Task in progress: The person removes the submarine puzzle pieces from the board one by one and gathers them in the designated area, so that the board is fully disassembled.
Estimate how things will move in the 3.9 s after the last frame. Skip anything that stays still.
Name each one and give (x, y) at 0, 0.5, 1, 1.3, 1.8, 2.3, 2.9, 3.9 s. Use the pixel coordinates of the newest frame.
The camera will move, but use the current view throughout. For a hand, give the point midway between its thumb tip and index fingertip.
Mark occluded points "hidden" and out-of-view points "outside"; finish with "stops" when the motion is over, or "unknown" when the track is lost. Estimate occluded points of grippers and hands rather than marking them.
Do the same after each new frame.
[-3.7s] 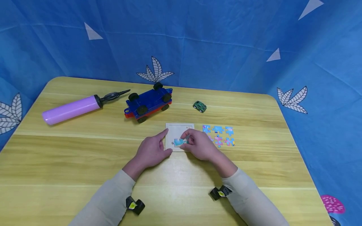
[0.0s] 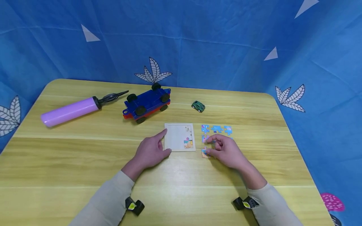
orange and multicolored puzzle piece: (188, 144) (188, 144) (186, 141) (186, 142) (187, 143) (197, 145) (212, 148) (229, 153)
right hand: (207, 146) (193, 144) (189, 141) (189, 142) (190, 143) (199, 145) (215, 148) (231, 153)

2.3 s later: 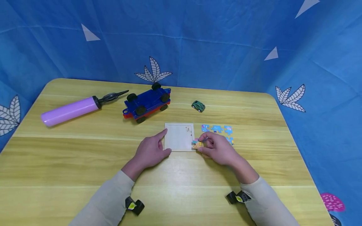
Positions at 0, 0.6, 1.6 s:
orange and multicolored puzzle piece: (197, 144) (212, 148) (229, 153)
right hand: (199, 145) (215, 148) (231, 153)

